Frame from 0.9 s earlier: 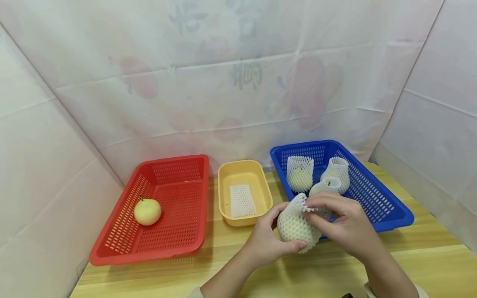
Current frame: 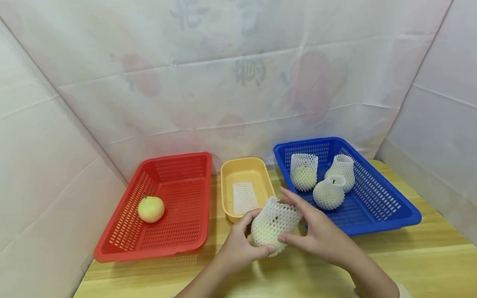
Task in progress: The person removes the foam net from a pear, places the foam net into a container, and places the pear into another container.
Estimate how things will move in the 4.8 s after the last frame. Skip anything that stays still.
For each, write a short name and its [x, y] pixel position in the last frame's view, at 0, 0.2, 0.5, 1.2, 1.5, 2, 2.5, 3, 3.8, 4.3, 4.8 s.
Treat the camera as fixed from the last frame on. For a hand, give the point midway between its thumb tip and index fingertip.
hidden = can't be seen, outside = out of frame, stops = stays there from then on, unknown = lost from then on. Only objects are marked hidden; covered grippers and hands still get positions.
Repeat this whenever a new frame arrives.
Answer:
yellow pear: [268, 234] [261, 237] [256, 239] [252, 245] stops
white foam net: [274, 226] [266, 229] [260, 233] [253, 240] stops
left hand: [275, 232] [268, 235] [263, 239] [262, 244] [261, 247] [261, 241] [260, 241] [258, 234] stops
right hand: [284, 215] [276, 220] [265, 224] [253, 235] [254, 238] [252, 237] [260, 235] stops

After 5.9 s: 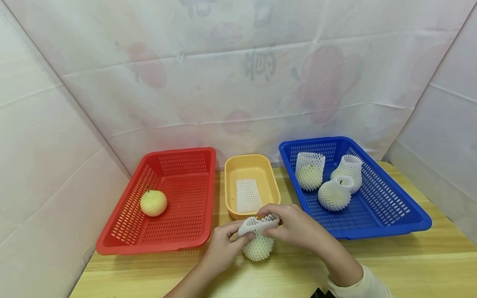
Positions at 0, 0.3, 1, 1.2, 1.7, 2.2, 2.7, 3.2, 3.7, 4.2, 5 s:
white foam net: [258, 237] [258, 236] [257, 233] [257, 233] [257, 232] [258, 231] [257, 229] [257, 227] [256, 225] [253, 222] [251, 216]

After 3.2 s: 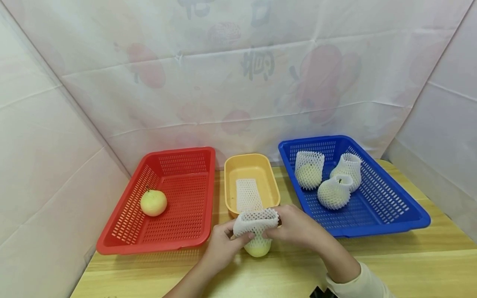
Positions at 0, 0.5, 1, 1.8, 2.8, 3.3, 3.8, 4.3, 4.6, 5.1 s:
white foam net: [256, 226] [256, 224] [253, 221] [251, 215] [251, 205] [253, 198] [259, 177] [249, 179] [247, 183] [242, 186]
right hand: [266, 234] [266, 229] [264, 234] [261, 224] [268, 212] [269, 202] [274, 185] [261, 183] [258, 187] [254, 187]

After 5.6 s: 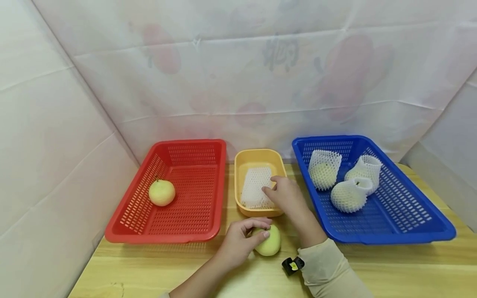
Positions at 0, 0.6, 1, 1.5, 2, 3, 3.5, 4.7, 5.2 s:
yellow pear: [267, 240] [267, 240] [267, 240] [267, 241] [267, 241] [265, 238] [265, 238] [257, 221] [244, 207]
white foam net: [257, 186] [258, 188] [259, 188] [261, 188] [268, 190] stops
left hand: [274, 234] [274, 234] [274, 234] [274, 234] [272, 234] [276, 237] [276, 234] [258, 215] [242, 202]
right hand: [270, 185] [261, 193] [255, 203] [257, 198] [257, 218] [266, 229] [265, 227] [259, 219] [242, 208]

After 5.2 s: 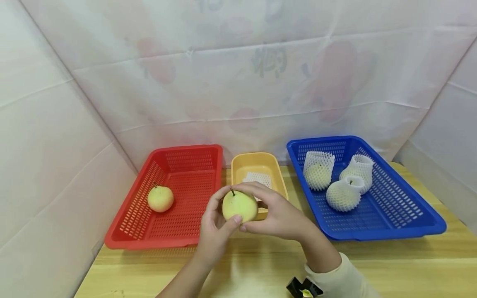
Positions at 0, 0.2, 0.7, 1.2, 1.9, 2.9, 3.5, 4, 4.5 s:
yellow pear: [240, 208] [236, 204] [219, 195] [205, 191] [193, 198] [188, 197] [190, 196] stops
left hand: [239, 203] [236, 199] [218, 190] [208, 186] [204, 193] [196, 195] [198, 195] [200, 189] [198, 189]
right hand: [238, 209] [232, 206] [218, 195] [203, 192] [191, 199] [204, 212] [205, 216] [206, 218] [207, 212]

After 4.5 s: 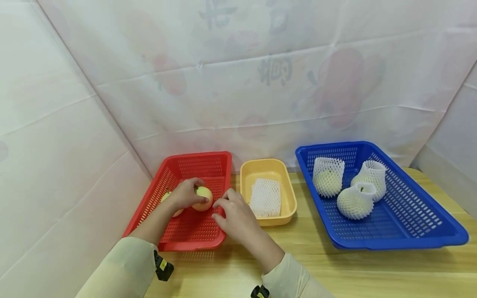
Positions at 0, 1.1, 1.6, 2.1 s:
left hand: [207, 194] [207, 196] [206, 196] [212, 182]
right hand: [215, 216] [218, 213] [241, 215] [295, 193]

